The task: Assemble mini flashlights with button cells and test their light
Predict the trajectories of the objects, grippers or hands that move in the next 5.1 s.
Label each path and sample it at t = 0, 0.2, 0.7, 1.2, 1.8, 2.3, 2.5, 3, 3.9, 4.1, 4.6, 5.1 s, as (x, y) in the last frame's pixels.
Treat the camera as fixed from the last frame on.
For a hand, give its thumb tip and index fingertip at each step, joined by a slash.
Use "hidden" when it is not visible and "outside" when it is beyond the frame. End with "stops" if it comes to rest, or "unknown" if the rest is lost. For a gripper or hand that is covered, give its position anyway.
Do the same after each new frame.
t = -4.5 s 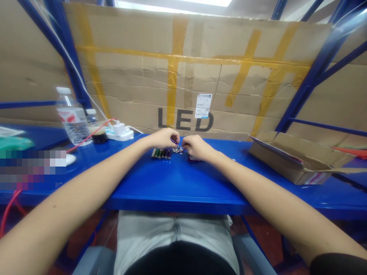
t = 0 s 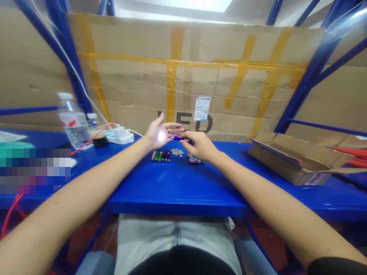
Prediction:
purple mini flashlight barrel: (169, 157) (169, 157) (169, 157) (169, 157) (169, 157) (169, 157) (169, 157) (169, 157) (170, 153) (173, 150) (187, 139) (182, 143)
left hand: (164, 111)/(182, 124) (164, 111)/(182, 124) (163, 112)/(182, 124) (164, 111)/(182, 124) (163, 111)/(183, 124) (184, 139)/(183, 137) (180, 139)/(179, 138) (172, 142)/(173, 142) (170, 162)/(172, 154) (174, 158)/(177, 148) (177, 138)/(178, 139) (170, 148)/(171, 149)
right hand: (182, 141)/(180, 141) (182, 142)/(180, 142) (184, 140)/(179, 138) (183, 140)/(179, 139) (184, 140)/(179, 139) (187, 139)/(187, 133) (187, 140)/(186, 137) (187, 146)/(185, 146) (195, 139)/(194, 143) (191, 139)/(189, 141) (184, 144)/(184, 143) (180, 149)/(183, 149)

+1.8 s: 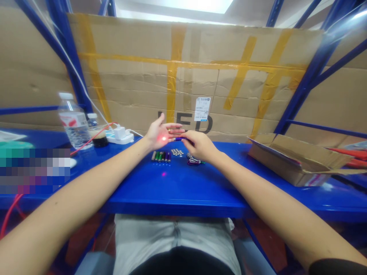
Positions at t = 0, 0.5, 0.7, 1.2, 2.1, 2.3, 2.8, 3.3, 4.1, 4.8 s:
purple mini flashlight barrel: (169, 157) (169, 157) (169, 157) (169, 157) (170, 153) (173, 151) (187, 139) (182, 143) (181, 147) (182, 148)
left hand: (164, 112)/(183, 125) (184, 139)/(183, 138) (180, 139)/(179, 138) (172, 143)/(173, 142) (170, 162)/(172, 154) (174, 159)/(177, 148) (177, 139)/(178, 140) (170, 148)/(171, 149) (174, 150)/(173, 151) (166, 151)/(166, 152)
right hand: (184, 141)/(179, 139) (187, 139)/(187, 134) (187, 141)/(186, 137) (187, 146)/(185, 146) (195, 140)/(194, 143) (191, 139)/(189, 142) (184, 144)/(184, 143) (180, 149)/(183, 150) (179, 152)/(180, 152) (180, 153)/(179, 152)

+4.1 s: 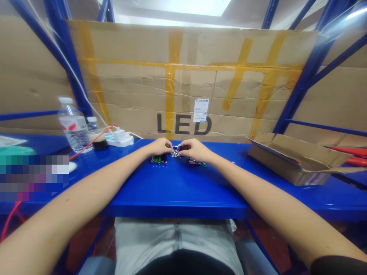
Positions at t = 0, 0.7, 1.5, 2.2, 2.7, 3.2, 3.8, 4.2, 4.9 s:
purple mini flashlight barrel: (181, 148) (182, 150) (180, 152) (185, 140) (188, 140) stops
left hand: (173, 152)/(173, 152) (166, 153)/(166, 154) (163, 151)/(164, 151) (176, 140)/(178, 139) (185, 142)/(187, 140) (186, 142)/(189, 140) (186, 141)/(189, 139) (186, 141)/(189, 139) (182, 138)/(184, 138)
right hand: (179, 153)/(179, 153) (180, 155)/(179, 153) (179, 158)/(179, 156) (188, 143)/(179, 142) (188, 142)/(183, 141) (187, 142)/(184, 141) (188, 139)/(183, 140) stops

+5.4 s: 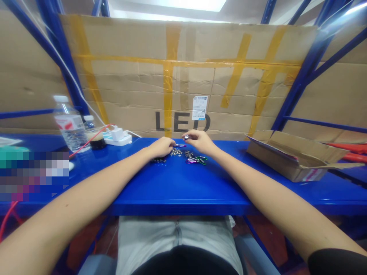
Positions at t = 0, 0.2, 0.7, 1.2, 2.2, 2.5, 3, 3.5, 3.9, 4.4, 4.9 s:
purple mini flashlight barrel: (186, 137) (187, 138) (187, 140) (179, 151) (180, 145) (186, 140) (186, 139) (186, 140) (186, 140) (186, 140) (182, 147)
left hand: (172, 147)/(176, 147) (171, 147)/(176, 148) (171, 148)/(174, 149) (171, 149)/(171, 151) (169, 144)/(170, 145) (179, 139)/(180, 138) (185, 140)/(186, 141) (185, 141)/(187, 140) (182, 139)/(185, 138) (175, 136)/(179, 136) (173, 148)/(177, 150)
right hand: (186, 141)/(182, 138) (186, 142)/(181, 139) (188, 143)/(182, 142) (178, 155)/(172, 153) (180, 152)/(176, 150) (186, 146)/(181, 144) (182, 144)/(181, 142) (182, 144)/(183, 142) (184, 144)/(181, 141) (184, 145)/(181, 141) (181, 154)/(180, 151)

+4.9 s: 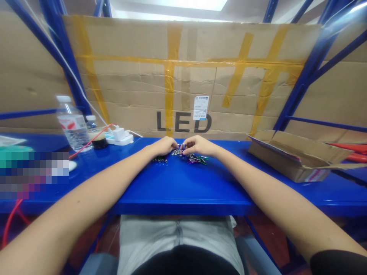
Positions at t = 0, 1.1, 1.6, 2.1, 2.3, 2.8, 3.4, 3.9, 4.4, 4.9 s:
purple mini flashlight barrel: (183, 147) (184, 146) (185, 147) (186, 145) (184, 144) (184, 142) (180, 140) (184, 137) stops
flashlight end cap with clip: hidden hidden hidden hidden hidden hidden (193, 148) (190, 135) stops
left hand: (174, 147)/(178, 150) (179, 142)/(179, 142) (183, 146)/(181, 148) (182, 141)/(184, 144) (177, 141)/(180, 143) (185, 141)/(183, 140) (182, 137)/(182, 135) (184, 139)/(186, 139) (183, 141)/(184, 143) (187, 138)/(190, 139)
right hand: (182, 154)/(181, 151) (184, 154)/(185, 152) (184, 154)/(184, 152) (185, 151)/(184, 148) (184, 151)/(183, 147) (184, 147)/(185, 147) (196, 150)/(193, 151) (188, 136)/(188, 136) (187, 139)/(190, 143) (187, 138)/(193, 139)

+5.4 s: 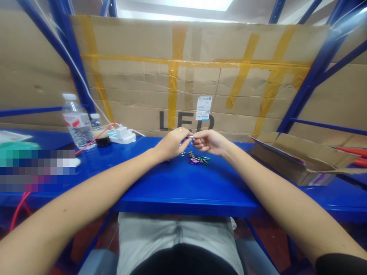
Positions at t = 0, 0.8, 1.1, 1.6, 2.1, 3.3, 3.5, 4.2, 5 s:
right hand: (193, 138)/(196, 138) (193, 138)/(197, 137) (190, 135)/(195, 138) (194, 138)/(196, 144) (191, 139)/(196, 146) (190, 142)/(197, 148) (192, 141)/(197, 147) stops

